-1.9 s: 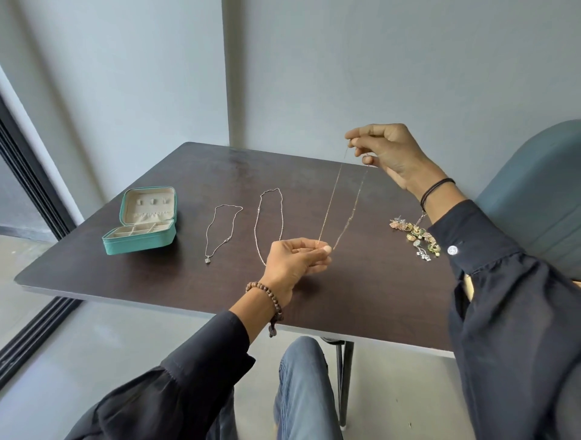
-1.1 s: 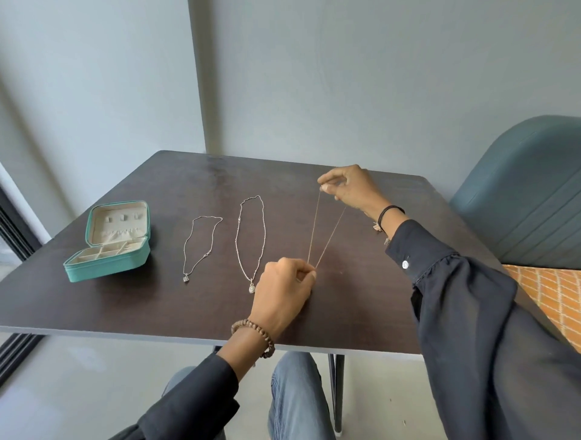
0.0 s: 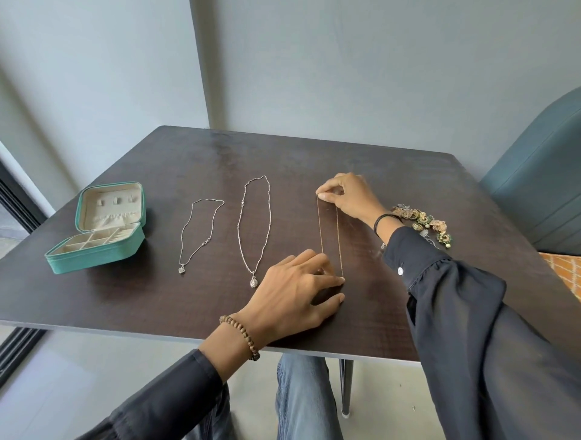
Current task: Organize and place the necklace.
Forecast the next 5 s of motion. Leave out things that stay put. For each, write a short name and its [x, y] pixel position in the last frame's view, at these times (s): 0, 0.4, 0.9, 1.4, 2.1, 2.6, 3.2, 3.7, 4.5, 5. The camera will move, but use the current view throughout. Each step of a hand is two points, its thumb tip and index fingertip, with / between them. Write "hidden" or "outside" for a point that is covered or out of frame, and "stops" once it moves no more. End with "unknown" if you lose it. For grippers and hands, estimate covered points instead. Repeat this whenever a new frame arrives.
gold chain necklace: [330, 238] [328, 238] [328, 237] [317, 244] stops
long silver necklace with oval pendant: [254, 229] [254, 229] [254, 229] [254, 229] [250, 216] [248, 217] [251, 223] [265, 175] [275, 175] [280, 181]
left hand: [345, 293]/[344, 281] [347, 290]/[347, 282] [347, 284]/[347, 280] [327, 268]/[330, 267] [260, 256]/[262, 262] [257, 256]/[262, 260] [251, 186]/[244, 176] [259, 231]/[261, 233] [269, 253]/[268, 254] [262, 255]/[258, 254]
right hand: [323, 195]/[320, 195] [323, 195]/[319, 193] [321, 195]/[318, 192] [314, 184]/[313, 188] [260, 183]/[257, 181] [252, 186]/[264, 183] [240, 153]/[233, 149] [265, 118]/[257, 99] [277, 88]/[281, 96] [286, 93]/[282, 104]

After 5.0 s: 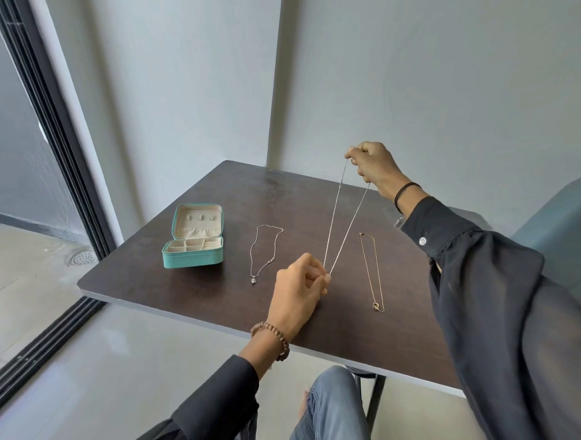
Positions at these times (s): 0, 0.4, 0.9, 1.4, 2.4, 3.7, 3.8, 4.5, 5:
long silver necklace with oval pendant: [344, 218] [343, 228] [328, 249] [323, 257] [323, 267] stops
left hand: [324, 276]/[321, 275] [330, 284]/[328, 287] [318, 303]/[320, 309] [334, 304]/[326, 309] [324, 294]/[326, 294] [258, 292]/[257, 283] stops
right hand: [353, 151]/[347, 159] [353, 170]/[348, 177] [327, 204]/[323, 207] [317, 216]/[316, 218] [314, 207]/[314, 212] [278, 259]/[281, 254] [279, 257]/[280, 256] [280, 263]/[281, 259] [295, 241]/[296, 248]

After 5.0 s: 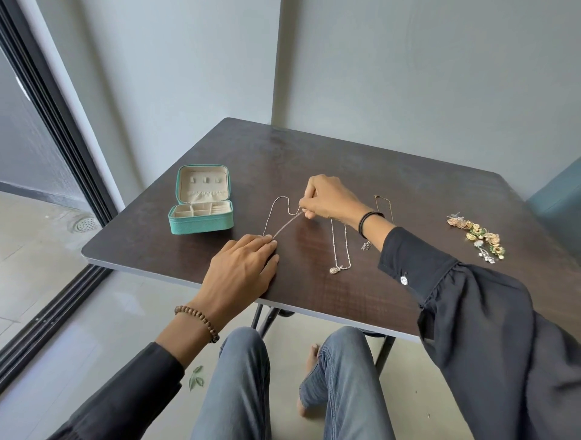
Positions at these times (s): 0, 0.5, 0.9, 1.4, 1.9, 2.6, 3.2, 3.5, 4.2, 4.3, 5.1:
short silver necklace with small pendant: [282, 218] [294, 213] [295, 213] [297, 209] [317, 208] [335, 186] [322, 194] [331, 209] [332, 216] [336, 215] [332, 204]
left hand: [273, 257]/[270, 249] [287, 261]/[286, 251] [296, 261]/[296, 251] [282, 188]/[288, 172] [316, 185]/[316, 196] [327, 132]/[337, 120] [308, 159]/[295, 134] [326, 157]/[340, 170] [332, 160]/[347, 194] [334, 161]/[347, 191] [323, 169]/[332, 181]
right hand: [310, 204]/[310, 212] [312, 184]/[307, 184] [302, 184]/[302, 186] [302, 170]/[299, 171] [329, 160]/[324, 156] [342, 191]/[338, 197] [339, 200]/[333, 201] [337, 179]/[332, 178] [343, 187]/[335, 184] [342, 191]/[337, 183] [341, 208]/[342, 204]

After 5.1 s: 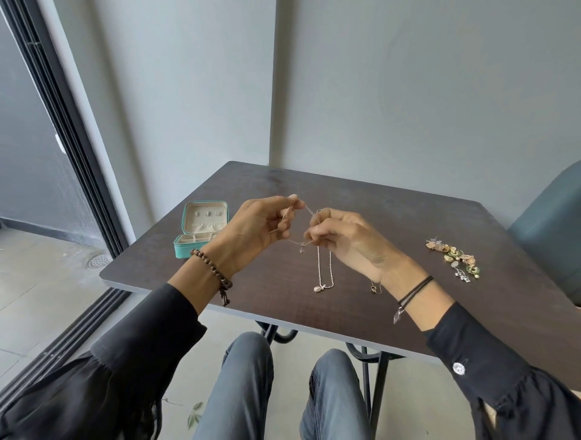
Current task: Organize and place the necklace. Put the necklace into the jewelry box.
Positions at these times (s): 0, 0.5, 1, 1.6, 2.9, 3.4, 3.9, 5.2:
short silver necklace with small pendant: [302, 227] [292, 228] [266, 219] [220, 189] [202, 205] [209, 214] stops
teal jewelry box: [201, 230] [201, 230] [201, 230] [201, 230] [217, 235] stops
left hand: [296, 200]/[304, 209] [294, 197]/[295, 215] [262, 201]/[264, 214] [175, 197]/[179, 200] [199, 206]/[208, 217] [200, 207]/[210, 213] [210, 209]/[213, 211] [204, 218]/[211, 210]
right hand: [312, 230]/[313, 227] [304, 213]/[293, 206] [272, 201]/[269, 211] [219, 169]/[218, 178] [201, 184]/[203, 193] [208, 195]/[210, 200] [215, 193]/[218, 195] [209, 191]/[214, 190]

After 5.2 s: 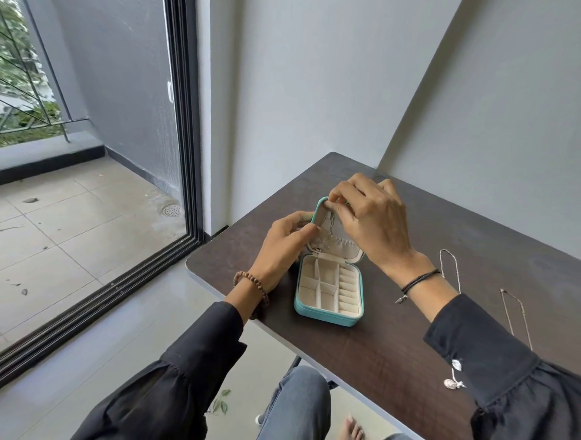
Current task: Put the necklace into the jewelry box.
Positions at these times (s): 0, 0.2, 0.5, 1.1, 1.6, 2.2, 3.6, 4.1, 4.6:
long silver necklace with oval pendant: [450, 274] [450, 274] [450, 274] [450, 274] [450, 274] [450, 274] [450, 274] [450, 274] [484, 326]
teal jewelry box: [330, 261] [331, 261] [331, 262] [333, 261] [333, 262] [336, 263] [362, 273] stops
left hand: [313, 228]/[324, 221] [317, 223]/[323, 222] [316, 232]/[324, 221] [316, 235]/[324, 220] [313, 237]/[322, 220] [306, 224]/[324, 220] [426, 239]/[428, 238] [436, 247]/[433, 246] [444, 257]/[437, 244]
right hand: [332, 198]/[339, 198] [334, 203]/[339, 201] [341, 205]/[341, 203] [335, 234]/[368, 203] [334, 245]/[362, 210] [330, 250]/[361, 218] [436, 265]/[445, 260] [471, 255]/[467, 251] [454, 260]/[456, 266]

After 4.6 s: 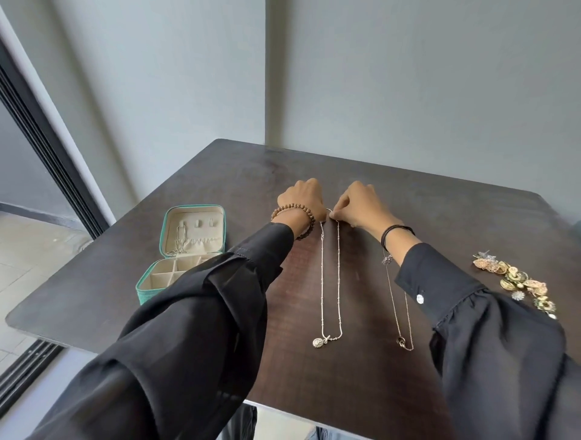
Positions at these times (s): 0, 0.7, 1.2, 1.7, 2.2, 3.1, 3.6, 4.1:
long silver necklace with oval pendant: [330, 277] [330, 275] [339, 267] [364, 297] [382, 344] hidden [359, 250] [403, 317]
left hand: [322, 215]/[316, 205] [317, 201]/[319, 208] [327, 213]/[327, 228] [387, 116]/[378, 151] [361, 60]/[358, 114] outside [262, 22]/[270, 6] [347, 99]/[373, 160]
right hand: [334, 215]/[336, 220] [334, 198]/[339, 195] [373, 160]/[365, 161] [389, 111]/[352, 187] [380, 104]/[373, 150] [418, 131]/[438, 174] [380, 188]/[370, 210] [377, 81]/[366, 130]

